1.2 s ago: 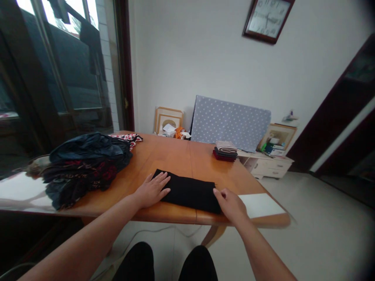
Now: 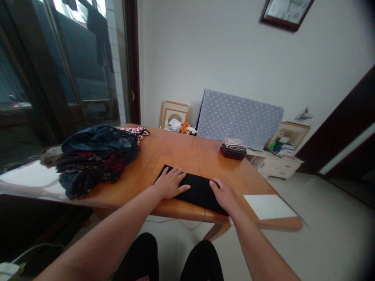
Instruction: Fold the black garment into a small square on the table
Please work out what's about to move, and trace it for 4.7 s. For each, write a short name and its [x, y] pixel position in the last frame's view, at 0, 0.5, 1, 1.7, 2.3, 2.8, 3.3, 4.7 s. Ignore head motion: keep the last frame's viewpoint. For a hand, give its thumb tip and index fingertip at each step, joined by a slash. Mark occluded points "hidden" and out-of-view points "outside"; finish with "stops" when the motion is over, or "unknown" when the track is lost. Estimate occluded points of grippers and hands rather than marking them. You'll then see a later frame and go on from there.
black garment: [194, 190] [194, 190] [191, 189] [187, 187] [175, 182] [167, 185] [156, 182] [168, 183]
left hand: [190, 187]/[187, 175] [195, 189]/[195, 180] [195, 191]/[194, 180] [195, 192]/[195, 179] [188, 190]/[192, 182] [171, 191]/[174, 177] [165, 196]/[167, 177] [163, 171]/[168, 164]
right hand: [213, 182]/[212, 181] [218, 189]/[222, 196] unknown

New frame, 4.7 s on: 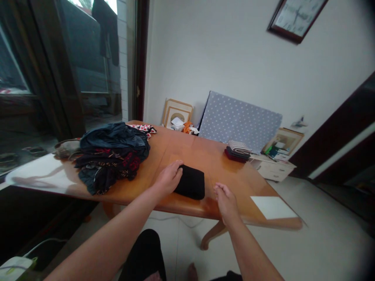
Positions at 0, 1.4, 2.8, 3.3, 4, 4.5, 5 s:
black garment: [190, 183] [191, 182] [183, 181] [185, 181] [183, 182] [184, 187] [186, 186]
right hand: [217, 187]/[215, 184] [203, 195]/[204, 197] [195, 175]/[198, 170] [194, 175]/[197, 171] [191, 176]/[192, 173] [176, 170]/[182, 182] [183, 171]/[185, 177]

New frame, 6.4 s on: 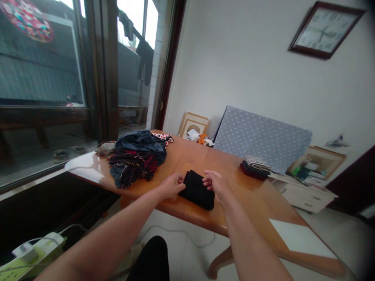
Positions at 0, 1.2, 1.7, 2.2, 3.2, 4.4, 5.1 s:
right hand: [208, 177]/[204, 173] [207, 214]/[206, 204] [209, 207]/[209, 206] [211, 205]/[217, 208] [212, 203]/[213, 203] [211, 199]/[214, 206] [204, 183]/[210, 179]

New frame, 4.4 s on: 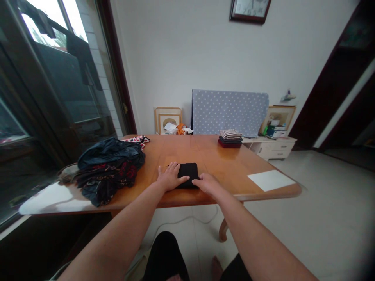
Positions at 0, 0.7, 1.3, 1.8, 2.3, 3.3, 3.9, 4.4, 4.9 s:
black garment: [185, 175] [183, 176] [183, 176] [183, 176] [183, 175] [189, 174] [188, 183] [196, 185] [192, 183]
left hand: [188, 177]/[181, 165] [185, 176]/[180, 165] [185, 175]/[179, 165] [160, 171]/[160, 166] [195, 197]/[192, 175] [183, 161]/[185, 157] [178, 171]/[185, 172] [191, 185]/[192, 177] [189, 174]/[190, 168]
right hand: [194, 180]/[198, 186] [184, 169]/[190, 164] [184, 168]/[189, 165] [208, 172]/[205, 174] [196, 177]/[198, 177] [218, 160]/[200, 167] [209, 175]/[197, 172] [205, 182]/[203, 181] [219, 184]/[218, 183]

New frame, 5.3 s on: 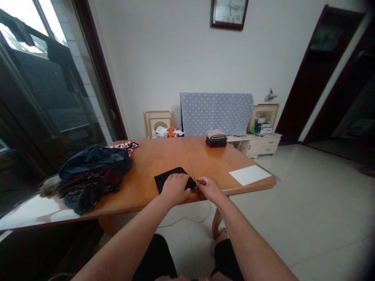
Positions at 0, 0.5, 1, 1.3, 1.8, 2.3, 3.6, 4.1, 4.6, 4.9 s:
black garment: [173, 180] [173, 180] [174, 181] [173, 181] [176, 180] [175, 183] [171, 185] [172, 186] [174, 185] [177, 189]
left hand: [189, 189]/[190, 180] [191, 187]/[189, 180] [190, 185]/[189, 180] [190, 183]/[189, 178] [181, 188]/[184, 179] [174, 199]/[172, 180] [170, 200]/[175, 187] [174, 209]/[172, 187] [173, 207]/[173, 187] [169, 208]/[173, 191]
right hand: [198, 186]/[195, 183] [196, 185]/[193, 185] [196, 183]/[196, 187] [197, 184]/[197, 187] [198, 184]/[197, 187] [195, 186]/[194, 182] [175, 172]/[175, 168] [177, 174]/[177, 170] [187, 184]/[188, 176] [191, 194]/[189, 183]

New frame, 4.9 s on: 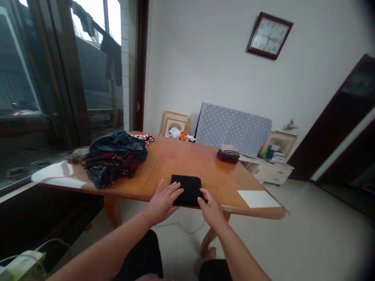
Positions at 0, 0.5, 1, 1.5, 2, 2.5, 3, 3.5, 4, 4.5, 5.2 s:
black garment: [187, 190] [187, 190] [188, 190] [188, 192] [189, 192] [193, 181] stops
left hand: [177, 206]/[184, 191] [173, 204]/[184, 190] [175, 204]/[184, 191] [174, 204]/[183, 193] [171, 206]/[183, 192] [182, 180]/[184, 174] [186, 163]/[183, 169] [183, 165]/[183, 168] [197, 180]/[196, 175] [197, 181]/[196, 175] [189, 194]/[193, 182]
right hand: [200, 199]/[200, 188] [202, 205]/[200, 192] [201, 207]/[196, 194] [203, 211]/[197, 197] [203, 208]/[199, 196] [207, 183]/[203, 177] [208, 171]/[205, 174] [200, 174]/[198, 178] [211, 180]/[208, 182] [204, 192]/[206, 187] [204, 192]/[206, 191]

